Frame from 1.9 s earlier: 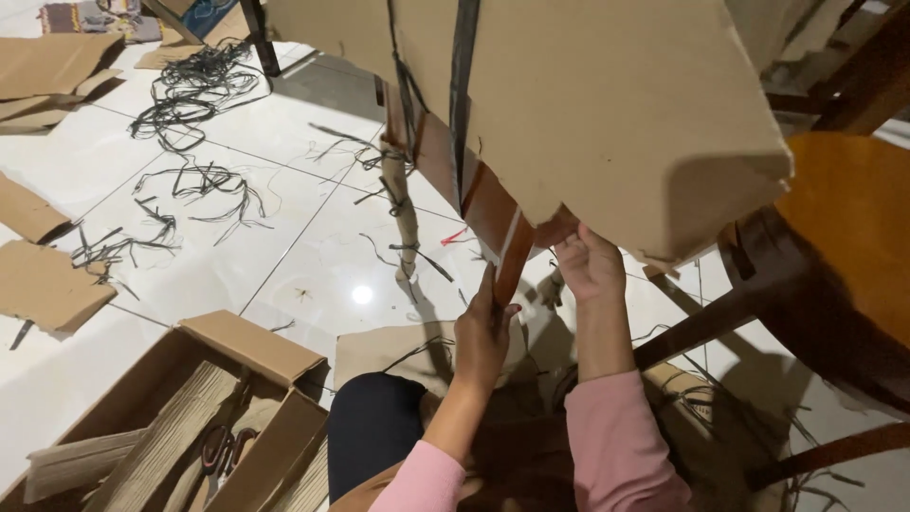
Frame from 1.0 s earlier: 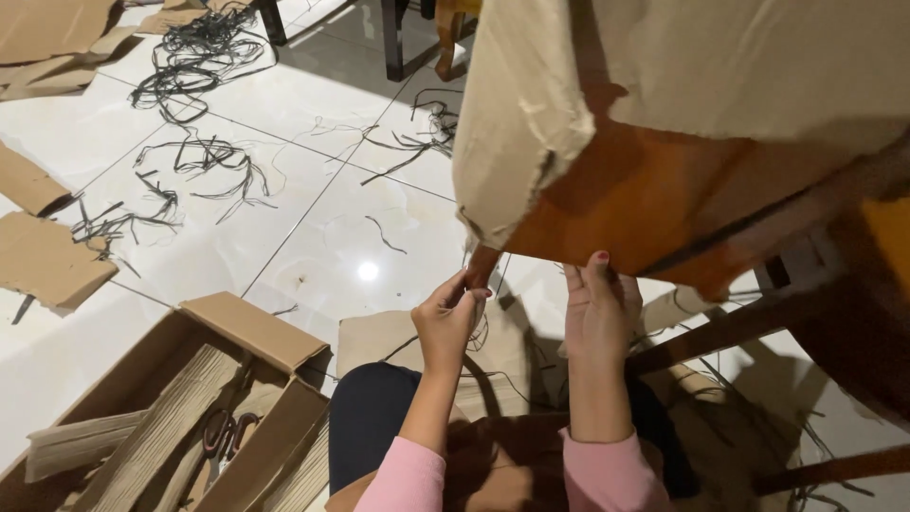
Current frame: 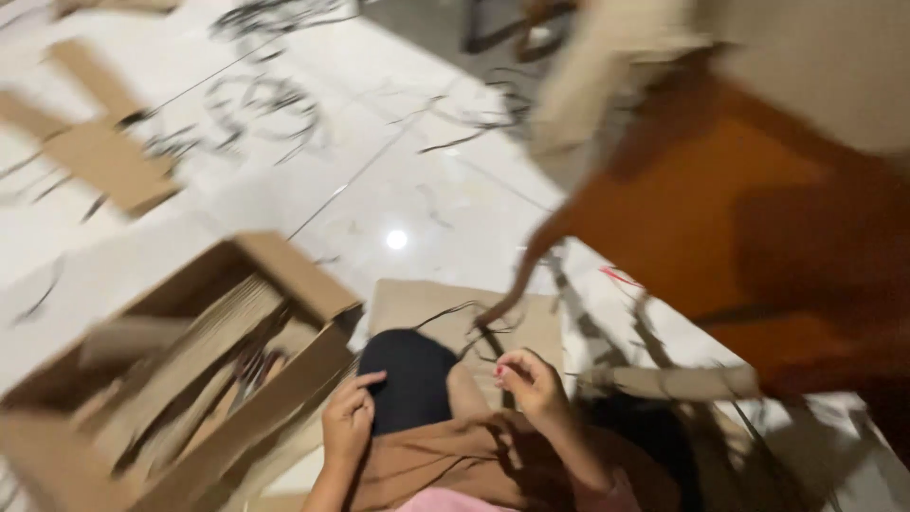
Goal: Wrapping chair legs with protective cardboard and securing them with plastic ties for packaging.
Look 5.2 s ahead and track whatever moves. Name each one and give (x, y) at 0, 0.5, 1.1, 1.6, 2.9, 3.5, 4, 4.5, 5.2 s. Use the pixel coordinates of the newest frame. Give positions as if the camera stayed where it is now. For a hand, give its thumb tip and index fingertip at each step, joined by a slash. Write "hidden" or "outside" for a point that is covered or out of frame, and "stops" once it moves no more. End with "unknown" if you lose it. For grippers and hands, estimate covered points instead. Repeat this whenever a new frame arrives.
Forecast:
corrugated cardboard strip: (185, 363) (185, 363) (185, 363) (185, 363) (140, 394) (176, 405) (247, 378) (425, 388) (499, 394)
thick black plastic tie: hidden hidden hidden hidden (158, 351) (170, 394) (234, 374) (417, 353) (535, 386)
left hand: (368, 409)/(372, 416) (323, 459)/(322, 449) (331, 463)/(327, 441) (291, 447)/(288, 439) (322, 508)/(314, 496) (299, 457)/(297, 447) (303, 436)/(304, 429) (286, 441)/(288, 436) (493, 361)/(490, 359)
right hand: (503, 371)/(497, 366) (351, 440)/(344, 437) (267, 405)/(251, 399) (180, 381)/(170, 375) (170, 327)/(171, 346) (203, 382)/(178, 383) (260, 366)/(235, 353) (442, 388)/(441, 366) (527, 395)/(526, 376)

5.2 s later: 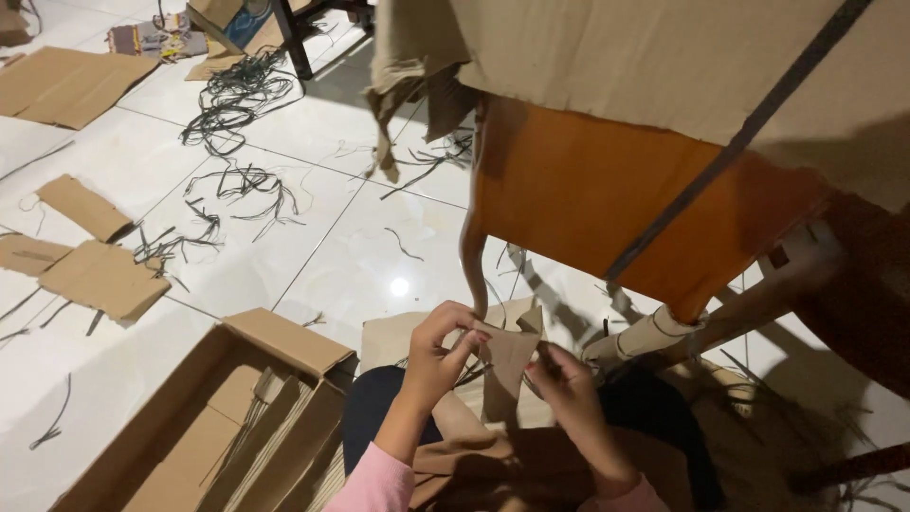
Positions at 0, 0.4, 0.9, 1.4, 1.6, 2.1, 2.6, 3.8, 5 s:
corrugated cardboard strip: (503, 370) (486, 361) (473, 340) (479, 325) (474, 290) (483, 272) (477, 265) (453, 268) (447, 264)
thick black plastic tie: (537, 356) (495, 319) (490, 311) (544, 311) (547, 295) (532, 288) (510, 285) (466, 202) (476, 253)
left hand: (483, 338)/(478, 336) (462, 305)/(463, 314) (445, 311)/(447, 302) (452, 339)/(444, 302) (451, 304)/(442, 286) (456, 273)/(461, 263) (453, 260)/(455, 248) (450, 227)/(466, 206) (469, 266)/(466, 252)
right hand: (532, 366)/(527, 350) (506, 325)/(511, 336) (500, 334)/(489, 336) (506, 340)/(511, 306) (531, 307)/(526, 286) (537, 297)/(536, 280) (502, 289)/(500, 273) (489, 244)/(481, 225) (485, 279)/(482, 269)

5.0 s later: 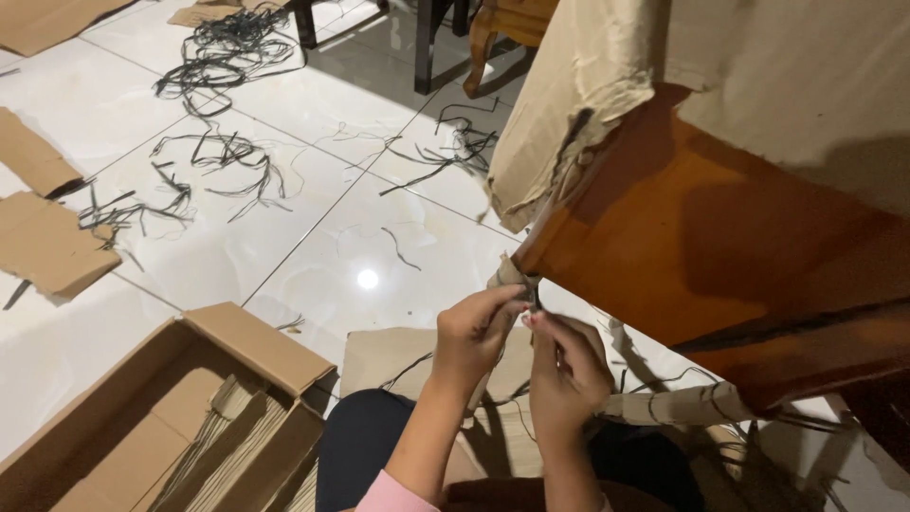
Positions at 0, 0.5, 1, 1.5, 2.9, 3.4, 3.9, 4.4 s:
corrugated cardboard strip: (498, 306) (532, 281) (521, 280) (494, 319) (473, 284) stops
thick black plastic tie: (529, 296) (527, 322) (514, 320) (495, 315) (497, 294) (481, 295) (491, 309) (472, 292)
left hand: (517, 308)/(518, 294) (530, 335)/(539, 302) (531, 300)/(539, 295) (505, 278)/(518, 259) (442, 310)/(464, 329) (427, 315)/(447, 336) (462, 364)/(470, 394) (425, 331)/(414, 357)
right hand: (534, 326)/(536, 316) (504, 355)/(509, 345) (549, 314)/(538, 302) (518, 300)/(513, 299) (526, 306)/(530, 308) (541, 283)/(542, 281) (536, 289)/(549, 277) (543, 295)/(534, 298)

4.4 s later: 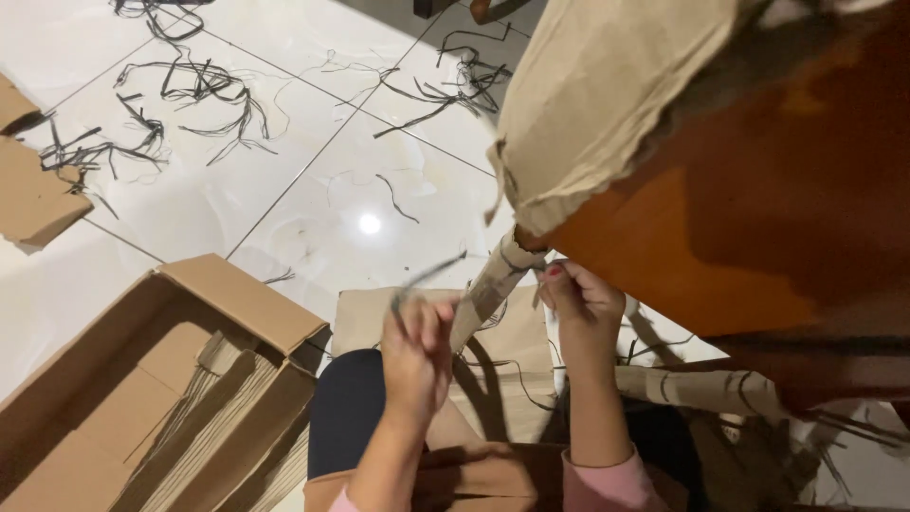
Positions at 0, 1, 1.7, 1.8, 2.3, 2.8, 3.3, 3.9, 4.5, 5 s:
thick black plastic tie: (476, 265) (489, 262) (524, 270) (525, 268) (518, 261) (516, 261) (518, 263) (510, 262) (518, 239) (518, 239)
left hand: (424, 309)/(412, 337) (497, 268)/(494, 264) (524, 269)/(526, 267) (523, 266)/(524, 265) (499, 268)/(510, 273) (487, 319)/(510, 279) (517, 276)/(514, 268) (478, 244)/(475, 253) (521, 456)/(518, 436) (519, 457)/(517, 453)
right hand: (555, 269)/(544, 271) (571, 257)/(569, 276) (556, 291)/(540, 274) (554, 284)/(541, 268) (529, 269)/(530, 267) (524, 273)/(518, 270) (527, 282)/(521, 273) (552, 278)/(547, 272) (544, 424)/(545, 413) (478, 367)/(464, 353)

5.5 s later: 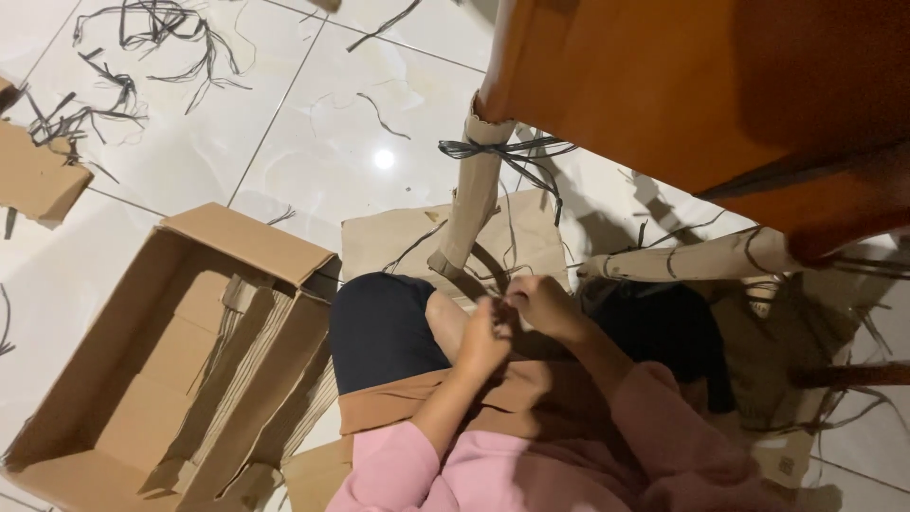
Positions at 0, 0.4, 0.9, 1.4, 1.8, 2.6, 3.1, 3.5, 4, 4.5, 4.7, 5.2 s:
corrugated cardboard strip: (473, 196) (473, 196) (473, 196) (469, 174) stops
thin black plastic tie: (509, 292) (510, 293) (525, 292) (495, 178) (454, 164) (479, 185) (480, 183) (464, 199) (431, 181) (434, 195) (440, 196) (440, 205)
left hand: (507, 329)/(496, 310) (510, 311)/(507, 315) (511, 323)/(508, 320) (439, 167)/(455, 151) (438, 151)/(456, 152) (466, 193)/(470, 197) (478, 184)/(472, 180) (470, 189)/(472, 193) (451, 188)/(449, 190) (426, 177)/(422, 162) (416, 183)/(415, 182) (420, 202)/(430, 206)
right hand: (506, 302)/(507, 300) (520, 282)/(515, 286) (535, 223)/(516, 230) (493, 159)/(492, 169) (496, 161)/(504, 174) (488, 178)/(498, 162) (510, 202)/(508, 206) (469, 213)/(456, 210) (458, 191)/(445, 193) (457, 199)/(439, 203) (462, 206)/(448, 214) (455, 210)/(444, 209)

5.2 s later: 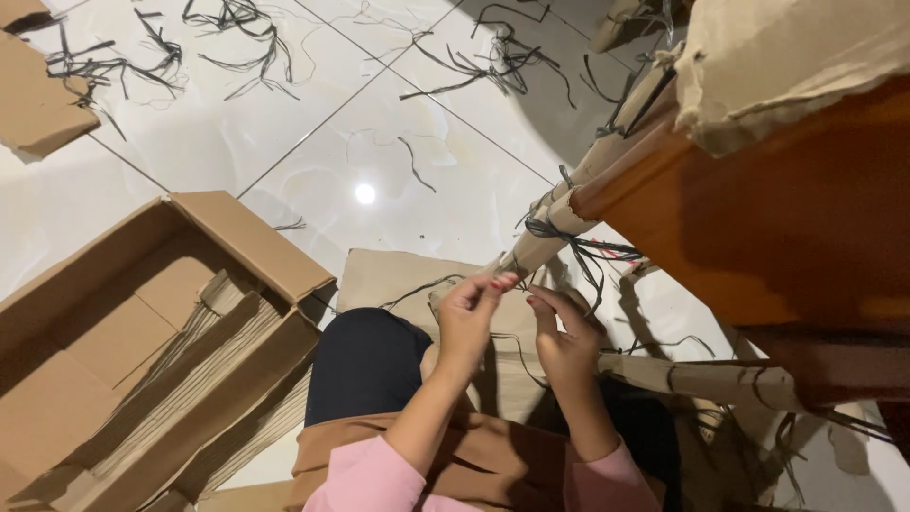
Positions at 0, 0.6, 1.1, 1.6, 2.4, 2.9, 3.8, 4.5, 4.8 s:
thin black plastic tie: (518, 284) (351, 166) hidden hidden hidden hidden hidden hidden hidden
thin black plastic tie: (424, 287) (424, 287) (424, 287) (425, 275) (485, 351) (530, 286) (488, 224) (521, 254) (561, 260)
left hand: (496, 274)/(503, 280) (370, 174)/(359, 173) (449, 294)/(444, 273) (427, 320)/(428, 303) (470, 327)/(478, 316) (519, 278)/(509, 262) (511, 246)/(512, 232) (526, 286)/(520, 285) (536, 281)/(521, 284)
right hand: (531, 294)/(525, 292) (622, 291)/(608, 287) (500, 339)/(504, 316) (471, 361)/(468, 349) (520, 334)/(522, 334) (541, 273)/(541, 261) (516, 260)/(521, 252) (539, 272)/(544, 255) (551, 304)/(541, 293)

